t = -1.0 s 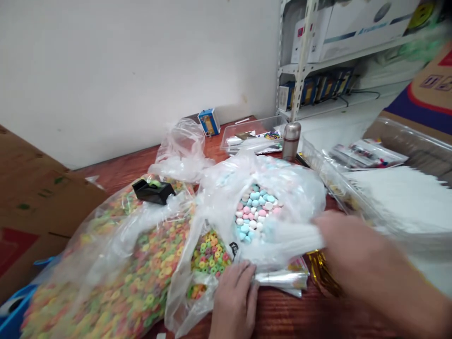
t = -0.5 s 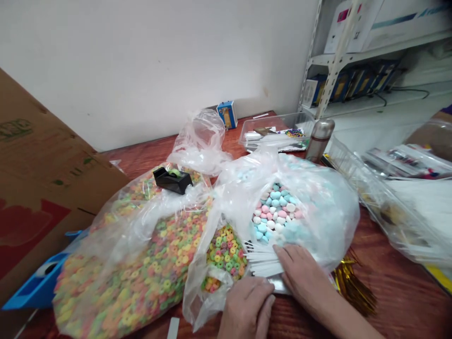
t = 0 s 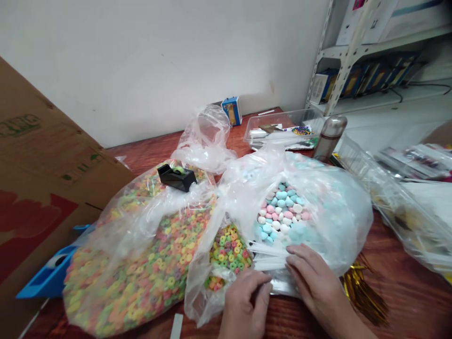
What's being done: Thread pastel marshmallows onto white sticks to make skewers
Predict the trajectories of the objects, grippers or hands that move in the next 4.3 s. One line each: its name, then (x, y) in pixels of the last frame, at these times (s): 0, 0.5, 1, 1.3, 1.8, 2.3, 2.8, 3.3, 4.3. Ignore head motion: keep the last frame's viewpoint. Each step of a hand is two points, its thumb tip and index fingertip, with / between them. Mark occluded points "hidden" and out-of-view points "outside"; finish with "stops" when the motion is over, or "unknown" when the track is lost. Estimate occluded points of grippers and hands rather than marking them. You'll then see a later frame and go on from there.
bundle of white sticks: (271, 256) (282, 256) stops
white skewer stick: hidden (273, 273) (281, 233) (296, 212) (274, 206) (293, 218) (289, 220) (286, 236) (281, 254)
pink and white marshmallow: hidden hidden hidden hidden (267, 211) (276, 226) (273, 223) (266, 220) (277, 239)
left hand: (269, 286)/(274, 279) (264, 273)/(267, 269) (263, 233)/(269, 222) (270, 211)/(276, 212) (273, 210)/(268, 212) (280, 226)/(276, 226) (278, 224)/(274, 221) (271, 220)/(266, 214) (275, 250)/(277, 234)
right hand: (294, 269)/(285, 262) (296, 286)/(282, 277) (296, 243)/(290, 246) (298, 215)/(293, 220) (280, 209)/(274, 212) (279, 219)/(279, 226) (286, 224)/(280, 216) (304, 262)/(288, 242) (288, 255)/(282, 256)

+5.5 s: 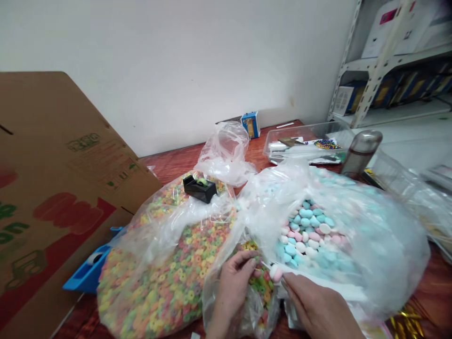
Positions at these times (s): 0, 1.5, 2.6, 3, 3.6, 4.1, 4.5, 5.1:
white skewer stick: (285, 279) (303, 279) (324, 257) (333, 248) (324, 278) (323, 274) (320, 269) (313, 278)
pink and white marshmallow: (276, 272) (294, 264) (308, 225) (325, 239) (316, 267) (316, 263) (313, 258) (306, 265)
green candy ring: hidden (291, 255) hidden hidden (308, 256) (308, 252) (305, 247) (301, 259)
pink and white marshmallow: hidden hidden (295, 230) (311, 242) (291, 231) (295, 235) (297, 235) (296, 251)
left hand: (257, 258)/(258, 254) (290, 253)/(289, 249) (301, 229)/(301, 228) (309, 234)/(310, 232) (301, 237)/(292, 224) (300, 242)/(297, 230) (299, 243)/(300, 232) (288, 237)/(297, 236)
right hand: (289, 288)/(281, 291) (301, 281)/(299, 298) (315, 233)/(308, 233) (318, 243)/(306, 234) (326, 285)/(321, 300) (321, 274)/(308, 285) (316, 266)/(304, 276) (315, 280)/(308, 283)

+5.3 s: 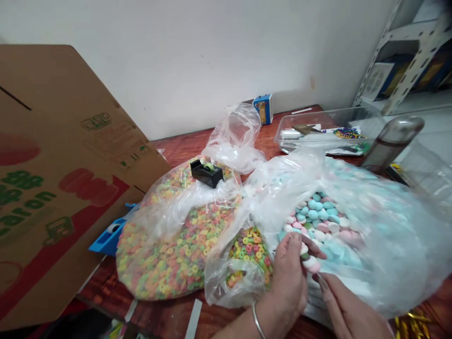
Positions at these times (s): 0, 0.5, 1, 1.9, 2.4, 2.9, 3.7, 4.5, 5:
white skewer stick: (317, 277) (291, 256) (302, 275) (313, 280) (310, 270) (319, 266) hidden (381, 255) (367, 262)
pink and white marshmallow: (311, 265) (284, 249) (294, 267) (302, 270) (300, 259) (309, 254) (344, 213) (362, 238) (352, 246)
green candy ring: (306, 256) (278, 244) (287, 260) (294, 263) (294, 251) (304, 249) hidden (355, 229) (344, 236)
pink and white marshmallow: (302, 249) (272, 237) (280, 252) (286, 254) (292, 244) (303, 243) (338, 203) (352, 219) (337, 225)
orange candy ring: hidden hidden (259, 238) (281, 246) hidden hidden (334, 194) (348, 212) (335, 219)
blue and white marshmallow: hidden hidden hidden hidden hidden hidden hidden (339, 241) (317, 232)
left hand: (296, 233)/(311, 245) (256, 240)/(261, 231) (263, 242)/(260, 236) (278, 241)/(276, 237) (285, 234)/(287, 231) (301, 231)/(303, 235) (320, 214)/(332, 215) (341, 244)/(338, 238) (323, 238)/(316, 229)
right hand: (318, 289)/(307, 271) (289, 263)/(287, 272) (300, 281)/(298, 292) (307, 282)/(298, 290) (307, 271)/(292, 267) (312, 266)/(306, 275) (335, 220)/(330, 223) (338, 245)/(327, 232) (342, 258)/(327, 258)

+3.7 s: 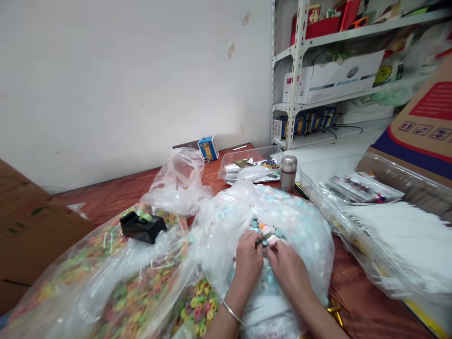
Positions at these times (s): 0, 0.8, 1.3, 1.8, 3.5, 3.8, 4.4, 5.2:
white skewer stick: hidden (287, 278) (282, 289) (279, 321) hidden hidden outside outside
pink and white marshmallow: (273, 241) (279, 266) (275, 276) (273, 309) outside outside outside outside
green candy ring: hidden (275, 257) (270, 267) (268, 298) outside outside outside outside
pink and white marshmallow: (268, 233) (271, 249) (264, 259) (260, 289) (196, 335) outside outside outside
orange candy ring: (263, 226) (268, 242) (260, 252) (256, 278) hidden hidden outside outside
blue and white marshmallow: hidden (267, 274) (254, 270) (249, 266) (187, 310) outside outside outside
left hand: (261, 247)/(268, 245) (271, 276)/(270, 269) (261, 275)/(256, 266) (254, 274)/(251, 260) (182, 314)/(193, 311) outside/(69, 328) outside/(150, 334) (242, 316)/(244, 312)
right hand: (272, 249)/(270, 252) (271, 278)/(264, 265) (275, 291)/(269, 295) (275, 322)/(273, 338) outside (254, 321)/(252, 332) (264, 309)/(264, 319) (266, 324)/(262, 321)

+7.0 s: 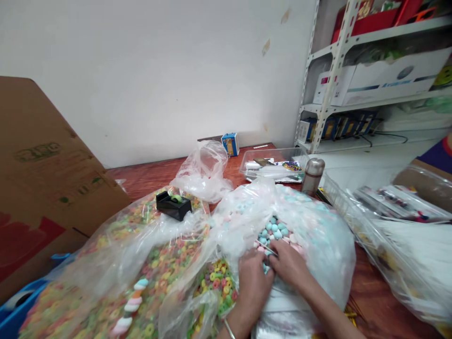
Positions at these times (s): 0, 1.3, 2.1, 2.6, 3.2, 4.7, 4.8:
white skewer stick: (267, 248) (294, 252) (274, 261) (276, 264) (259, 277) (261, 298) (262, 298)
blue and white marshmallow: hidden (272, 254) (256, 248) (262, 252) (252, 271) (254, 291) (254, 292)
left hand: (268, 268)/(270, 263) (268, 267)/(273, 251) (259, 252)/(256, 245) (265, 258)/(263, 252) (227, 281)/(232, 264) (235, 279)/(233, 275) (237, 279)/(235, 275)
right hand: (274, 256)/(272, 256) (277, 253)/(277, 266) (288, 288)/(277, 269) (291, 289)/(277, 273) (270, 288)/(263, 292) (260, 302)/(270, 324) (261, 302)/(269, 324)

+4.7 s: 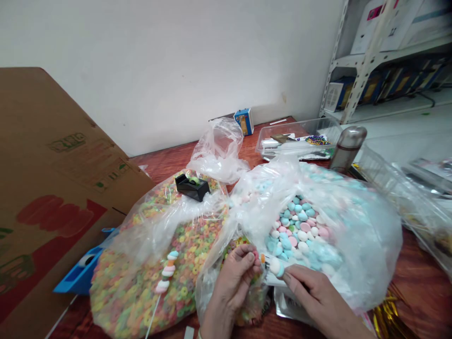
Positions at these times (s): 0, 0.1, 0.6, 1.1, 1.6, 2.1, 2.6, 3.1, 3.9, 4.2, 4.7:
white skewer stick: (285, 273) (285, 273) (287, 268) (299, 259) (314, 220) (317, 223) (321, 230) (317, 253) (314, 258) (312, 254) (306, 253)
blue and white marshmallow: (276, 266) (276, 267) (280, 261) (294, 251) (309, 212) (310, 215) (313, 221) (309, 244) (307, 248) (305, 244) (300, 244)
orange-red candy ring: (256, 255) (260, 258) (273, 255) (288, 245) (305, 207) (306, 209) (307, 214) (302, 236) (300, 240) (298, 236) (297, 237)
blue, pink and white marshmallow: hidden hidden hidden hidden hidden (303, 228) (304, 231) (289, 224) (292, 226) (292, 227) (292, 230)
left hand: (257, 255)/(254, 251) (259, 255)/(256, 251) (274, 256)/(273, 253) (288, 250)/(285, 244) (296, 220)/(301, 212) (307, 232)/(300, 228) (311, 238)/(301, 228) (295, 228)/(288, 221) (298, 232)/(292, 224) (296, 234)/(294, 225) (284, 234)/(284, 225)
right hand: (283, 276)/(295, 297) (285, 277)/(293, 296) (287, 269)/(283, 285) (297, 261)/(293, 274) (310, 220)/(307, 225) (311, 223)/(310, 225) (310, 233)/(306, 222) (317, 254)/(319, 267) (310, 255)/(304, 263) (308, 253)/(308, 266) (303, 253)/(302, 263)

